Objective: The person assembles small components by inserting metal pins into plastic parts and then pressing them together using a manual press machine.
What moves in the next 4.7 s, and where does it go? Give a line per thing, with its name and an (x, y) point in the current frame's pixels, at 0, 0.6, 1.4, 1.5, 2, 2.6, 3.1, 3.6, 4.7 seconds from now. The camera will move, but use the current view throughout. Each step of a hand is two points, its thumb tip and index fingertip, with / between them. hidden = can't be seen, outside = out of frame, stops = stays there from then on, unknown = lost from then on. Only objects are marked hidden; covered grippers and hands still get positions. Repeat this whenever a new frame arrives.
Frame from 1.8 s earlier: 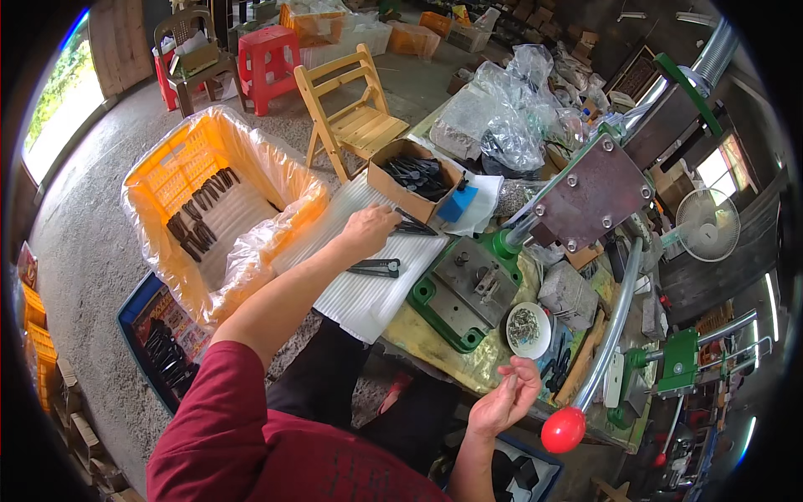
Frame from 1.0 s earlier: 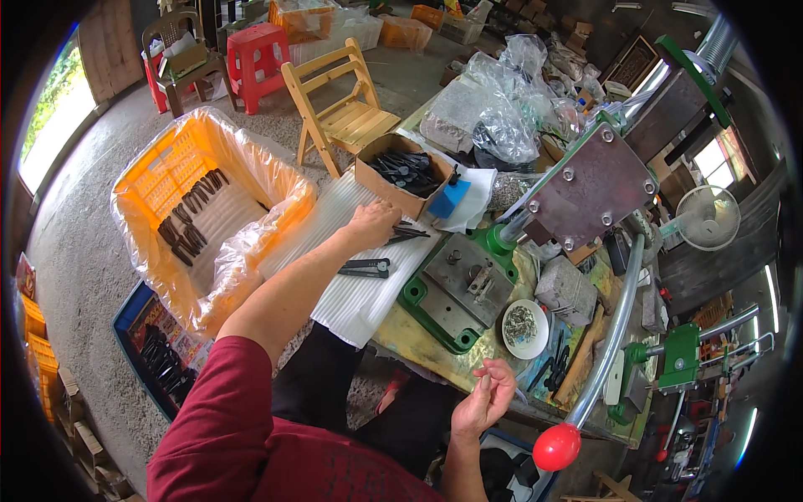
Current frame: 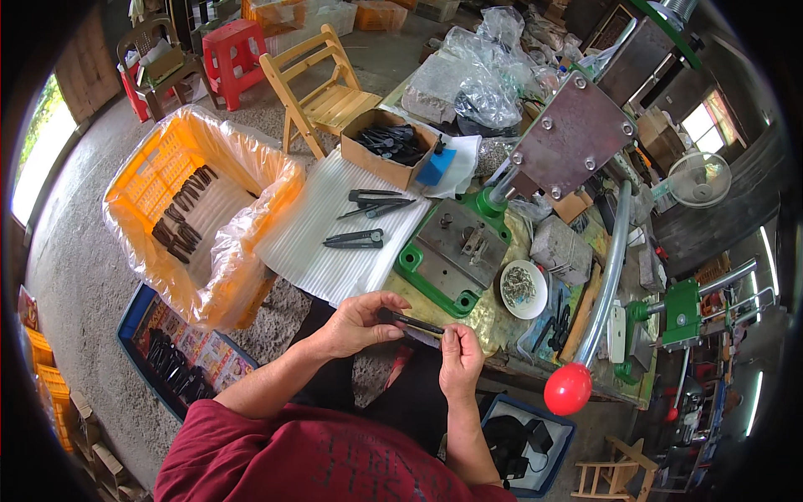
black plastic stick part: (415, 324) (421, 325) (395, 319) (393, 319) (393, 322) (393, 326) (406, 325) (439, 333) (430, 345)
left hand: (399, 332)/(407, 306) (436, 339)/(444, 326) (405, 330)/(409, 330) (403, 331)/(406, 330) unknown
right hand: (447, 330)/(444, 331) (453, 332)/(441, 336) (521, 304)/(523, 303) (518, 304)/(520, 302) (526, 302)/(527, 300) (534, 301)/(535, 297) (530, 299)/(526, 303) (471, 325)/(466, 333) (444, 336)/(439, 346)

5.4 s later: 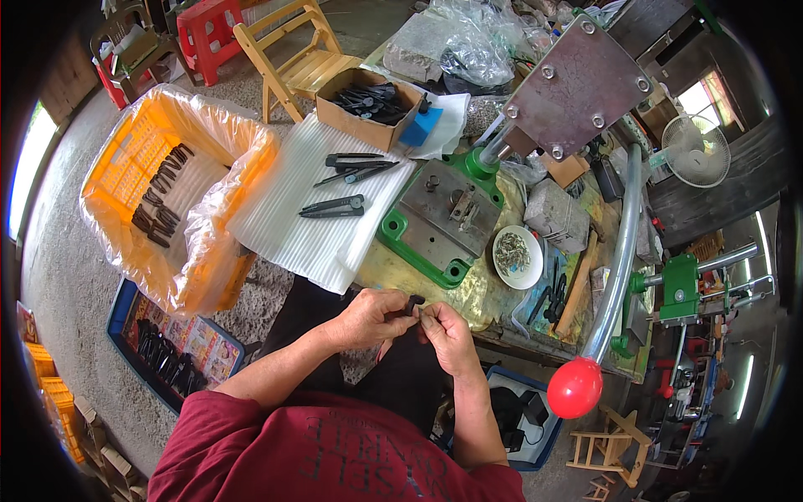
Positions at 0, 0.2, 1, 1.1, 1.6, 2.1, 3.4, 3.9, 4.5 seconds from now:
black plastic stick part: (409, 307) (397, 287) (393, 283) (393, 285) (393, 281) (391, 274) (453, 173) (455, 174) (467, 180)
left hand: (411, 320)/(404, 314) (411, 302)/(410, 303) (402, 292)/(408, 290) (404, 297)/(409, 295) (405, 291)/(410, 288) (403, 285)/(409, 281) (459, 182)/(457, 180) (458, 183)/(455, 181) (465, 189)/(464, 182)
right hand: (424, 315)/(421, 321) (430, 311)/(425, 316) (430, 309)/(424, 317) (430, 309)/(424, 317) (431, 304)/(425, 310) (431, 298)/(425, 302) (453, 310)/(435, 316) (450, 312)/(434, 318) (605, 373)/(607, 348)

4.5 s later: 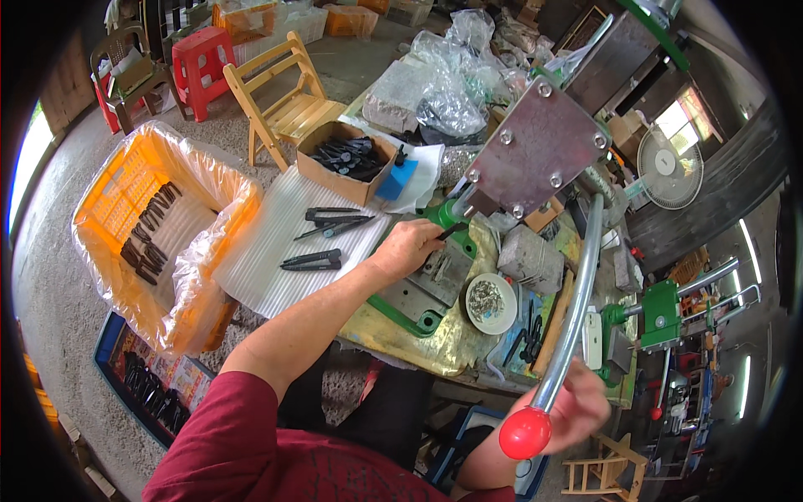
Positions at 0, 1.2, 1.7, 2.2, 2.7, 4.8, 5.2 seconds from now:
black plastic stick part: (445, 233) (451, 235) (455, 234) (453, 232) (449, 227) (321, 276) (321, 276)
press lever with red ball knob: (577, 314) (590, 305) (542, 287) (568, 297) (569, 296) (582, 314) (582, 314)
left hand: (443, 243)/(442, 235) (446, 244)/(447, 236) (448, 243)/(448, 236) (446, 242)/(447, 232) (444, 238)/(442, 231) (331, 248)/(330, 239) (341, 233)/(343, 225)
right hand: (570, 417)/(574, 393) outside/(520, 461) (436, 359)/(451, 369) (450, 429)/(477, 415) (449, 424)/(477, 417) (417, 460)/(432, 450) (411, 425)/(430, 416)

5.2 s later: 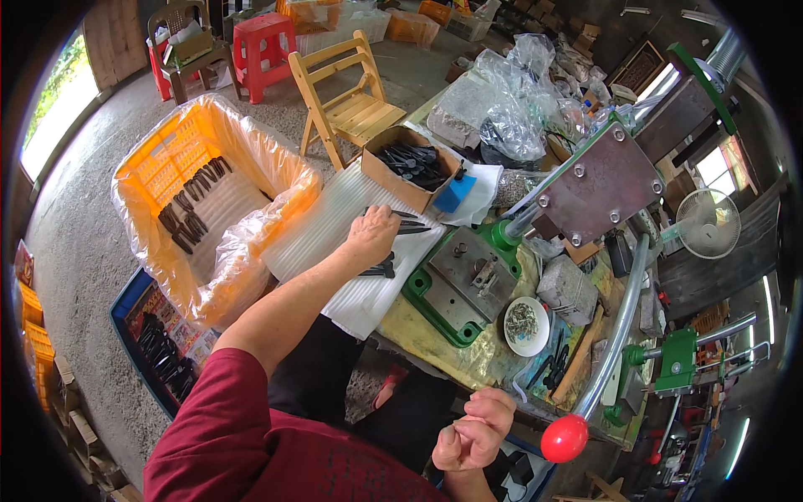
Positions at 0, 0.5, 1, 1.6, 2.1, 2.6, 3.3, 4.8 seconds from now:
black plastic stick part: (399, 223) (404, 292) (410, 337) (418, 338) (396, 322) (390, 334) (390, 340) hidden
left hand: (388, 235)/(391, 228) (383, 284)/(386, 276) (398, 336)/(402, 321) (428, 352)/(432, 346) (407, 332)/(414, 334) (400, 344)/(406, 344) (398, 348)/(403, 350) unknown
right hand: (442, 428)/(461, 421) (452, 366)/(463, 355) (443, 354)/(438, 356) (444, 361)/(435, 362) (516, 357)/(517, 355) (514, 337)/(518, 337) (529, 333)/(533, 332) (525, 338)/(527, 335)

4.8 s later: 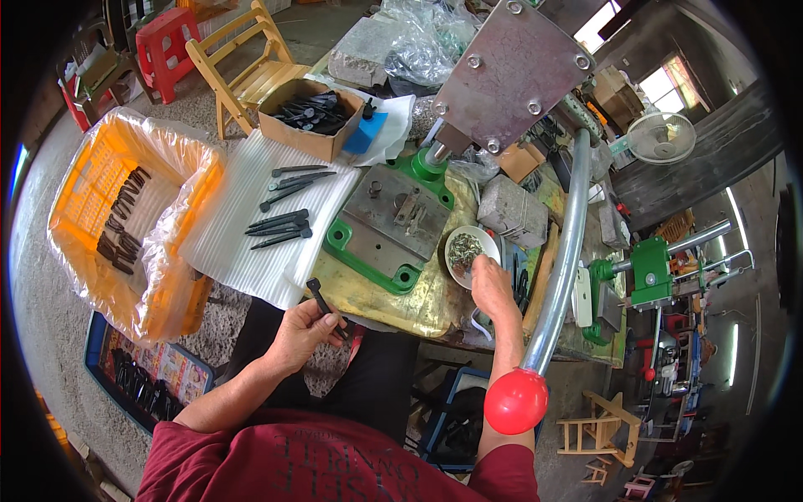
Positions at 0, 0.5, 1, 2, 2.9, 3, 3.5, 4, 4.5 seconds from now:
black plastic stick part: hidden (329, 309) (326, 309) (326, 311) (360, 308) (382, 306) (396, 314) (385, 312) (380, 310)
right hand: (479, 271)/(480, 267) (489, 265)/(488, 257) (477, 273)/(479, 269) (491, 265)/(492, 264) (457, 287)/(467, 271) (443, 294)/(452, 278) (404, 310)/(415, 296) (394, 312)/(405, 297) (390, 313)/(397, 301)

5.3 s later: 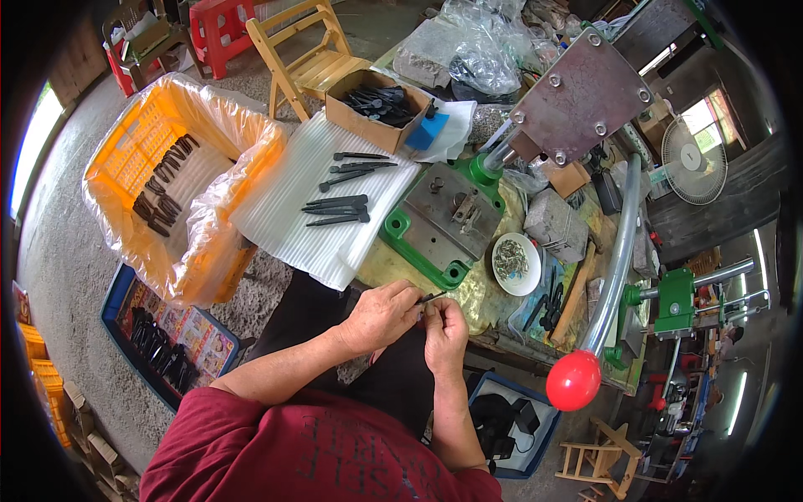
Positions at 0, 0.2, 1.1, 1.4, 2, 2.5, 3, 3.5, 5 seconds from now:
black plastic stick part: (423, 300) (410, 280) (398, 273) (401, 275) (397, 271) (402, 258) (447, 174) (455, 174) hidden
press lever with red ball knob: (619, 266) (619, 266) (619, 266) (619, 266) (619, 266) (619, 266) (619, 266) (619, 266) (646, 235)
left hand: (416, 309)/(417, 296) (419, 291)/(422, 289) (404, 277)/(412, 274) (408, 284)/(417, 281) (404, 277)/(413, 273) (411, 264)/(419, 262) (452, 185)/(453, 185) (459, 181)/(460, 181) unknown
right hand: (430, 304)/(428, 306) (433, 304)/(429, 308) (433, 308)/(427, 312) (432, 308)/(429, 312) (434, 304)/(430, 307) (438, 292)/(436, 298) (444, 301)/(438, 302) (441, 308)/(436, 307) (577, 451)/(575, 393)

